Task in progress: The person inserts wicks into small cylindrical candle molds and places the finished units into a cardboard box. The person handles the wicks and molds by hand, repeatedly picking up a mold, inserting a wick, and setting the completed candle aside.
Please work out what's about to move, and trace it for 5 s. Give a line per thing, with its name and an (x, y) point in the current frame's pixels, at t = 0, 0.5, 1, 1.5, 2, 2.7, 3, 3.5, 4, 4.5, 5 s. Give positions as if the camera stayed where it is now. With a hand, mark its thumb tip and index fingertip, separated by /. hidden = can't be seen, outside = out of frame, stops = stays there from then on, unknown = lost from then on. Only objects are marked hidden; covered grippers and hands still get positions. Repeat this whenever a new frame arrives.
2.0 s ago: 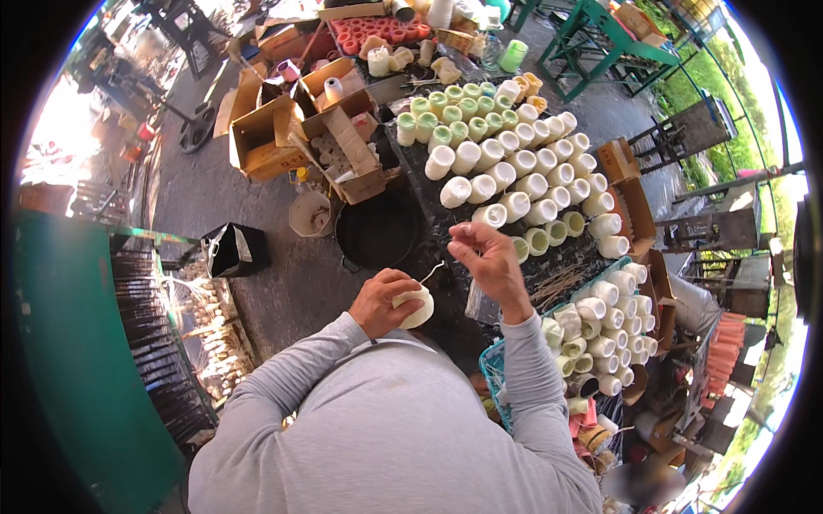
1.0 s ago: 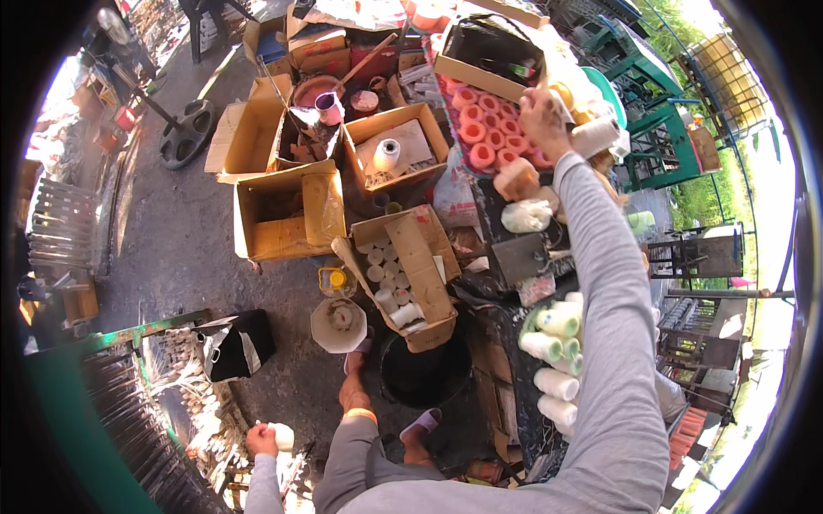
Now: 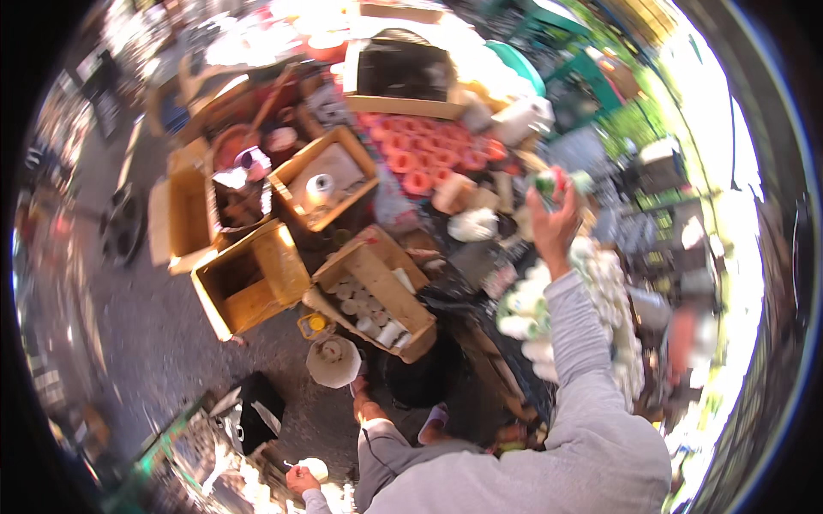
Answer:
cream flexible candle mold: (312, 470) (334, 371) (487, 429) (586, 483) (594, 480) (599, 449) (611, 443) (616, 437) stops
white wick string: (289, 464) (341, 340) (510, 387) (603, 459) (607, 461) hidden hidden hidden hidden hidden hidden
small green bottle: (547, 186) outside outside outside hidden hidden hidden hidden hidden hidden hidden
left hand: (303, 468)/(298, 467) (323, 353)/(322, 346) (491, 415)/(492, 404) (577, 486)/(598, 469) (574, 492)/(605, 472) (599, 443)/(596, 439) (610, 437)/(607, 433) (611, 435)/(611, 428) stops
right hand: (532, 196)/(558, 179) (571, 509)/outside outside (568, 493)/(580, 476) (593, 492)/(601, 474) (611, 451)/(610, 444) (621, 444)/(625, 440) (626, 438)/(627, 436) (629, 442)/(631, 439) (624, 440)/(626, 437) (624, 440)/(623, 438)

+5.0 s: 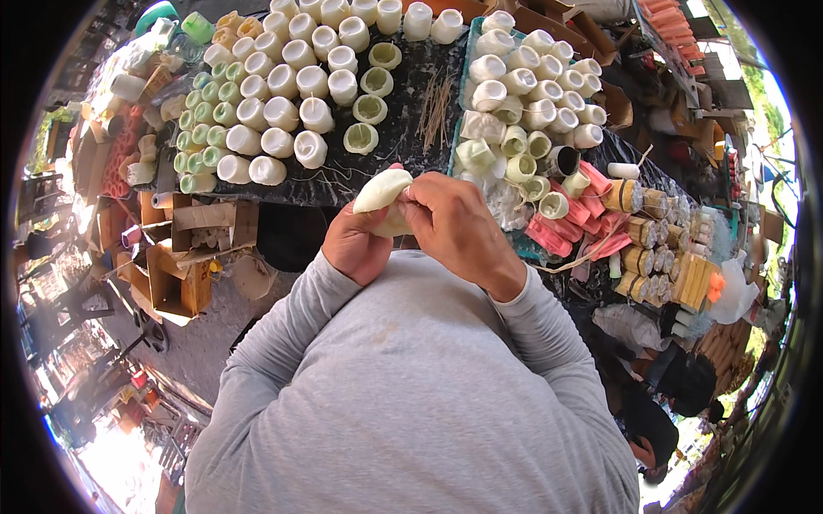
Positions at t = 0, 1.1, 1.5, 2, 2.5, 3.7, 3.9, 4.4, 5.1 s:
cream flexible candle mold: (385, 199) (380, 181) (378, 183) (381, 186) (374, 183) (375, 191) (375, 195) (374, 209) (375, 222)
left hand: (380, 201)/(398, 171) (375, 187)/(388, 166) (382, 192)/(391, 171) (383, 191)/(393, 179) (371, 183)/(384, 170) (372, 189)/(387, 175) (375, 191)/(389, 180) (367, 192)/(383, 185) (373, 206)/(388, 202)
right hand: (405, 204)/(408, 197) (405, 193)/(406, 191) (392, 197)/(402, 196) (392, 203)/(402, 195) (394, 200)/(397, 190) (395, 200)/(395, 195) (391, 207)/(395, 200) (391, 213)/(393, 203) (390, 232)/(395, 222)

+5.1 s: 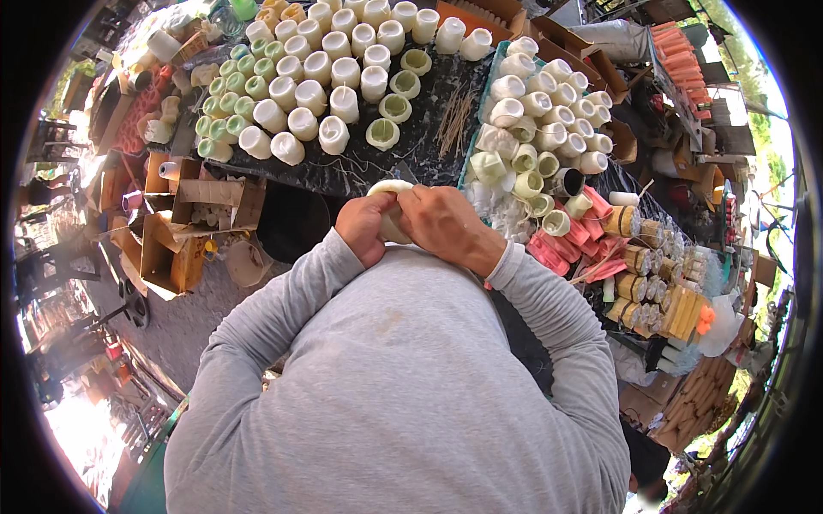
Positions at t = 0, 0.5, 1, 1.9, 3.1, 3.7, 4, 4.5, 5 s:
cream flexible candle mold: (391, 207) (393, 213) (396, 216) (394, 227) (397, 226) (396, 230) (393, 230) (404, 230) (411, 215)
left hand: (391, 192)/(404, 191) (385, 196)/(398, 193) (390, 205)/(406, 198) (390, 210)/(404, 206) (394, 202)/(411, 204) (393, 208)/(408, 207) (393, 207)/(410, 207) (396, 205)/(409, 208) (403, 210)/(408, 200)
right hand: (405, 217)/(411, 208) (407, 219)/(413, 210) (418, 216)/(413, 202) (411, 225)/(414, 224) (415, 227)/(416, 220) (411, 230)/(419, 229) (411, 231)/(420, 228) (419, 239)/(423, 224) (434, 221)/(432, 212)

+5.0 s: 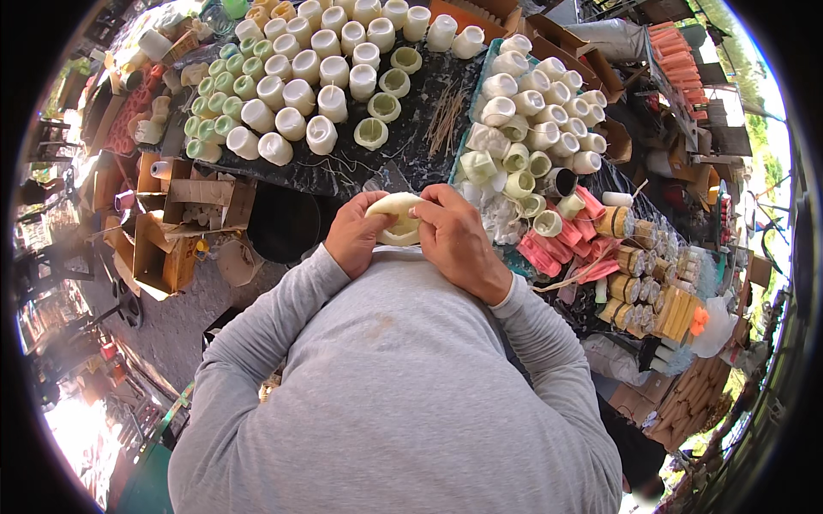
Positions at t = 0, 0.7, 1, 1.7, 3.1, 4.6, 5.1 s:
cream flexible candle mold: (397, 217) (395, 226) (392, 233) (396, 236) (413, 221) (454, 255) (447, 241)
white wick string: hidden hidden hidden hidden (384, 238) (413, 253) (407, 235)
left hand: (390, 211)/(395, 202) (388, 222)/(393, 197) (387, 229)/(393, 199) (399, 233)/(397, 203) (374, 205)/(397, 189) (425, 274)/(422, 220) (415, 251)/(408, 210)
right hand: (420, 224)/(418, 214) (414, 229)/(413, 214) (411, 239)/(413, 226) (415, 238)/(417, 231) (439, 231)/(435, 228) (483, 276)/(464, 268) (483, 264)/(480, 262)

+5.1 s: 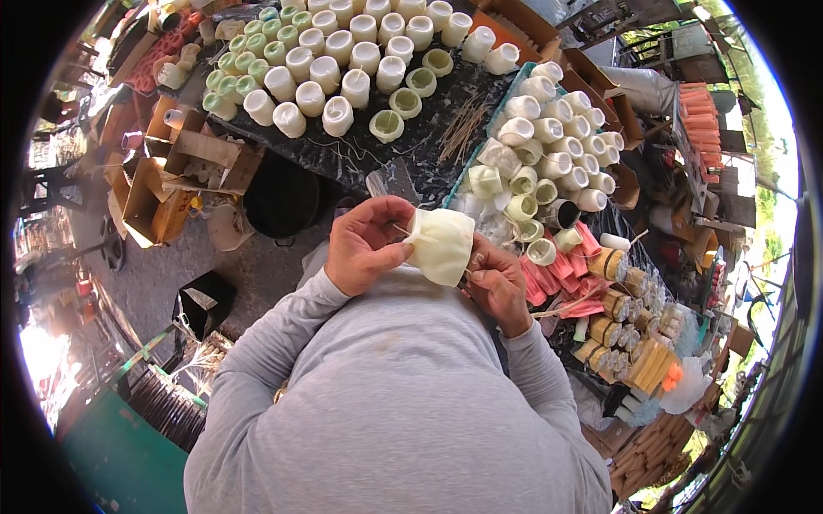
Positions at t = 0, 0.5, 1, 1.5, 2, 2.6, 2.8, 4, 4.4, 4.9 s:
cream flexible candle mold: (440, 244) (448, 221) (449, 191) (429, 133) (445, 118) (470, 81) (465, 79) stops
white wick string: (401, 230) (473, 245) (475, 218) (434, 152) hidden hidden hidden hidden hidden hidden
thin wick string: hidden hidden hidden hidden hidden hidden (419, 139) (413, 142) (422, 191) (455, 226)
left hand: (406, 247)/(408, 204) (391, 216)/(406, 202) (408, 190)/(416, 188) (409, 153)/(408, 153) (421, 126)/(425, 122) (432, 113)/(430, 99) (400, 154)/(402, 141) (353, 209)/(355, 195) (372, 171)/(380, 166) (409, 235)/(435, 233)
right hand: (471, 275)/(469, 272) (420, 258)/(446, 182) (415, 214)/(446, 168) (410, 152)/(440, 129) (427, 146)/(462, 115) (455, 100)/(476, 91) (457, 99)/(477, 84) (414, 160)/(415, 158) (410, 204)/(411, 201) (437, 198)/(425, 197)

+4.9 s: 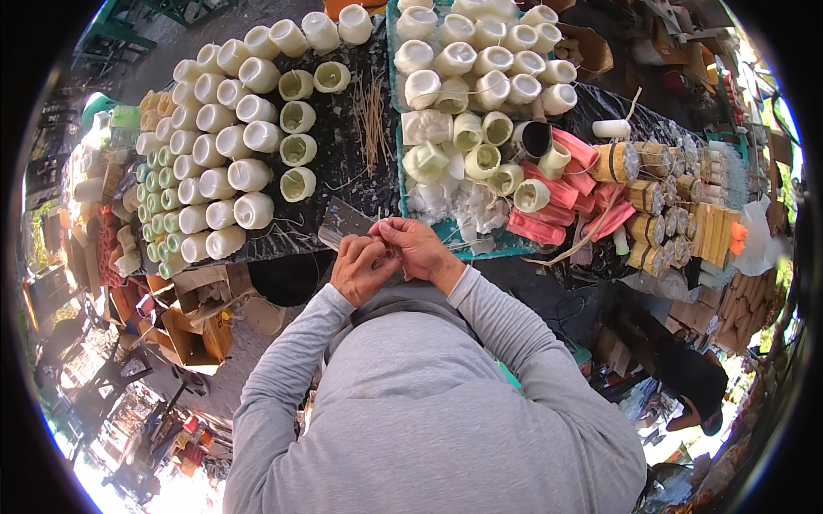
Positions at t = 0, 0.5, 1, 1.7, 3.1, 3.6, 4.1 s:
pale squarish candle mold: (424, 162) (429, 156) (444, 236) (393, 267) (390, 269) (371, 271) (371, 282)
thin wick string: (401, 263) (494, 276) (494, 219) (442, 285) (393, 286) (381, 282) (338, 323)
left hand: (382, 271)/(401, 259) (434, 175)/(416, 143) (446, 256)/(431, 204) (415, 275)/(404, 253) (421, 286)/(400, 242) (416, 295)/(366, 224) (405, 294)/(395, 271)
right hand: (384, 221)/(372, 228) (477, 203)/(474, 202) (444, 255)/(449, 225) (434, 279)/(436, 268) (418, 269)/(418, 262) (409, 269)/(405, 259) (395, 286)/(393, 279)

